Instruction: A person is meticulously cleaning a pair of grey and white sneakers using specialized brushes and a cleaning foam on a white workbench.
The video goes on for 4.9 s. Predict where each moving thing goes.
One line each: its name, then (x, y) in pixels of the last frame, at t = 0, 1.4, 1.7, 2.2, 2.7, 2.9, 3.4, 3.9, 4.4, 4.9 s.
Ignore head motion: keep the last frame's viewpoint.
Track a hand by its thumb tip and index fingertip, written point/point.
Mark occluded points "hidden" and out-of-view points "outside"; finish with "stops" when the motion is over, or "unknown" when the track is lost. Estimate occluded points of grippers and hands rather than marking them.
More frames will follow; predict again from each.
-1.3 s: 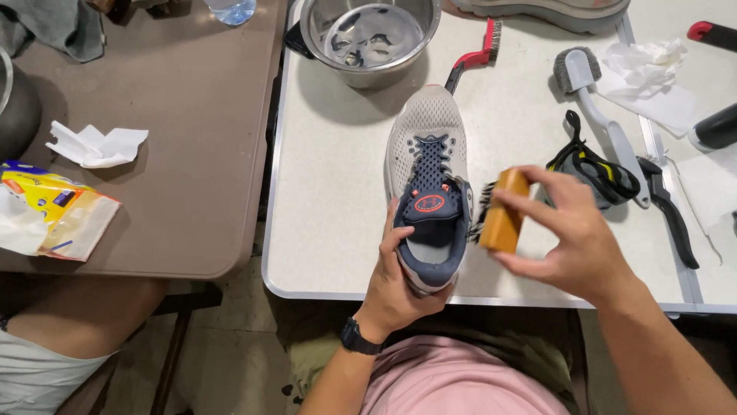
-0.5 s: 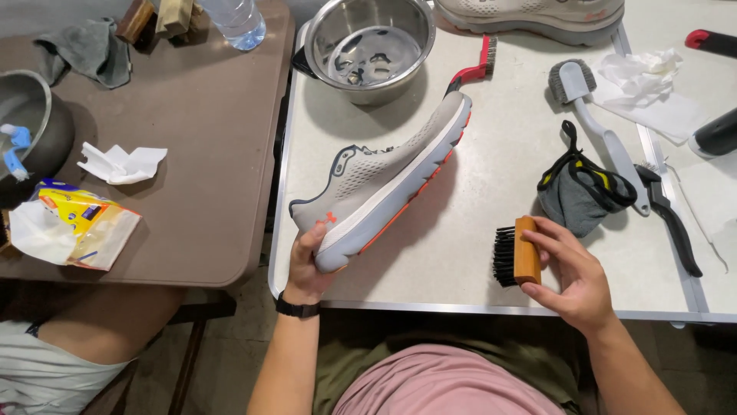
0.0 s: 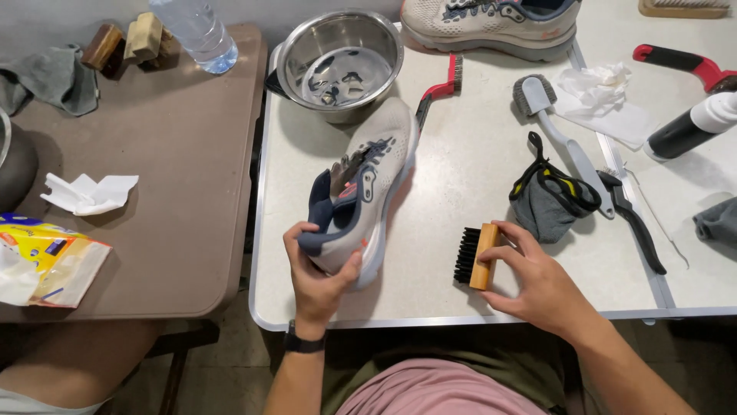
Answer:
grey and white sneaker: (363, 190) (382, 229) (440, 232) (434, 235) (452, 232) (452, 230) (456, 219) (453, 214) stops
grey and white sneaker: (489, 25) (475, 53) (396, 143) (373, 179) (371, 185) (376, 187) stops
wooden brush with black bristles: (477, 257) (480, 272) stops
left hand: (367, 258)/(319, 231) (333, 288)/(282, 217) (380, 304)/(340, 255) (345, 262)/(305, 213) (357, 272)/(309, 232) (380, 279)/(326, 251) (390, 287)/(333, 249) (391, 290)/(333, 252) (422, 322)/(417, 308) (451, 329)/(455, 318)
right hand: (484, 296)/(484, 259) (539, 43)/(564, 13) (443, 121)/(434, 121) (446, 154)/(426, 138) (467, 213)/(484, 199) (461, 208)/(477, 197) (460, 182)/(477, 183) (463, 174)/(479, 168) (542, 242)/(551, 244) (513, 263)/(526, 252)

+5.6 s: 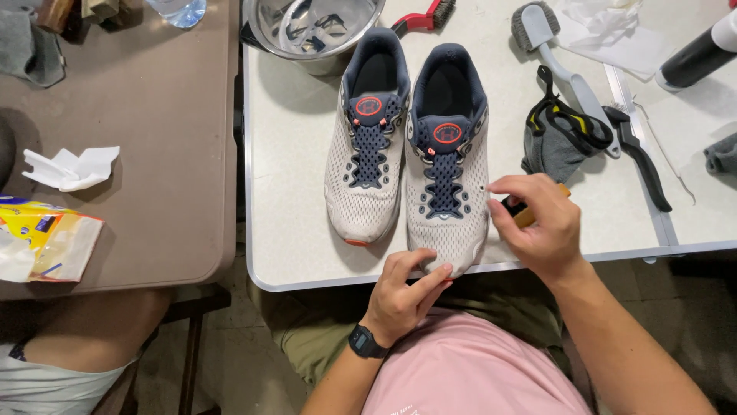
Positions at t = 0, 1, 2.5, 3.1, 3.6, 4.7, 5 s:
grey and white sneaker: (446, 164) (475, 153) (464, 155) (450, 137) stops
grey and white sneaker: (367, 138) (367, 138) (364, 136) (367, 137) (366, 136) (286, 179) (257, 183)
left hand: (447, 281)/(449, 267) (488, 268)/(489, 242) (396, 232)/(326, 190) (394, 233)/(328, 192) (394, 234)/(342, 196) (323, 263)/(278, 241) (300, 267)/(252, 244)
right hand: (490, 197)/(491, 193) (500, 134)/(505, 149) (459, 163)/(474, 153) (421, 144)/(432, 135) (423, 146)/(436, 134) (426, 148)/(437, 139) (424, 149)/(436, 141)

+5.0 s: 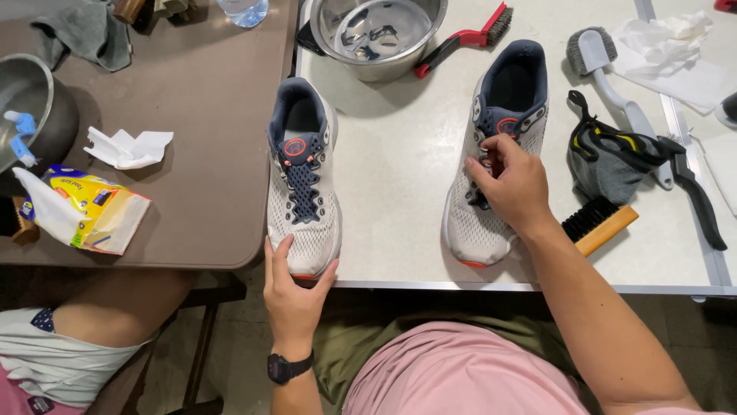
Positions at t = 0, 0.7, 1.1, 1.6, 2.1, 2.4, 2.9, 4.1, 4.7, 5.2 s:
grey and white sneaker: (497, 154) (496, 155) (497, 154) (479, 183) (472, 180) stops
black foam bottle with white pump: (729, 110) (729, 110) (729, 110) (729, 110) outside outside (514, 259) (499, 268) (542, 269) (560, 268)
left hand: (335, 265)/(292, 237) (433, 216)/(440, 192) (459, 162)/(464, 153) (466, 196)/(457, 190) (480, 189)/(469, 178) (488, 194)/(481, 176) (480, 183)/(493, 173) stops
right hand: (470, 161)/(482, 155) (526, 200)/(532, 170) (474, 268)/(488, 249) (515, 298)/(520, 284) outside outside (534, 293)/(510, 237) (534, 296)/(496, 264) (562, 299)/(530, 258) (576, 296)/(547, 257)

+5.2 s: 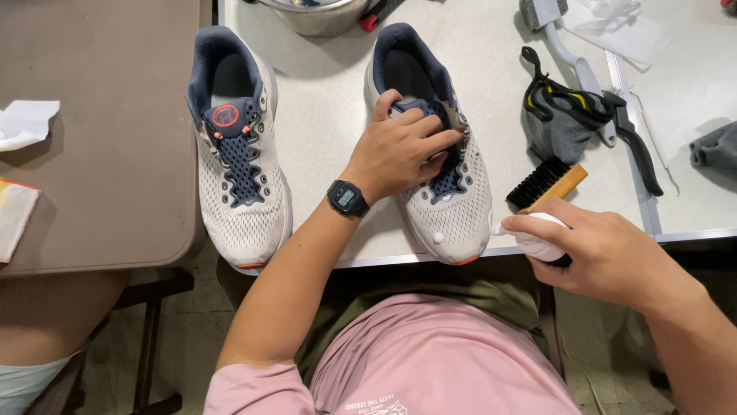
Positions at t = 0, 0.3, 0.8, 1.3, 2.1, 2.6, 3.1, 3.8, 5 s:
wooden brush with black bristles: (548, 186) (548, 186) (548, 186) (548, 186) (548, 186) (548, 186) (548, 186) (507, 213) (417, 216)
black foam bottle with white pump: (541, 239) (543, 236) (541, 233) (523, 236) (597, 205) outside (719, 85) stops
left hand: (442, 148)/(452, 139) (443, 148)/(452, 139) (442, 148)/(451, 139) (443, 149)/(451, 138) (442, 148)/(454, 136) (446, 149)/(450, 130) (436, 151)/(424, 93) (421, 140)/(376, 68) (417, 140)/(378, 70)
right hand: (536, 258)/(510, 222) (538, 258)/(510, 220) (535, 254)/(509, 215) (516, 255)/(488, 216) (564, 226)/(670, 127) (725, 69)/outside (581, 178)/(599, 164) (499, 234)/(489, 190) (415, 242)/(399, 237)

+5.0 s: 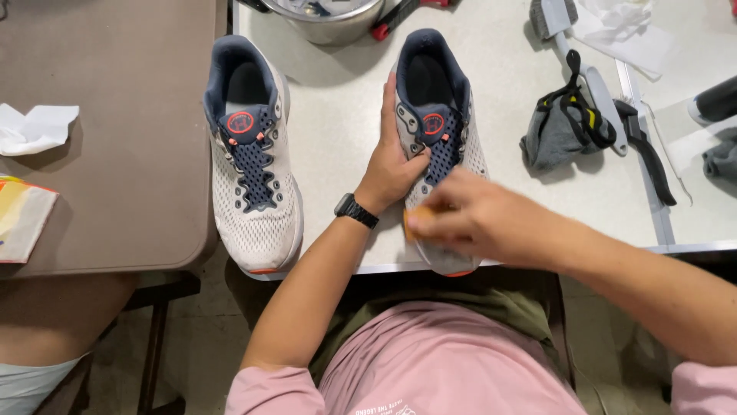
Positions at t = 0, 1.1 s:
wooden brush with black bristles: (428, 222) (487, 255)
right hand: (426, 249)/(410, 243) (481, 257)/(469, 222)

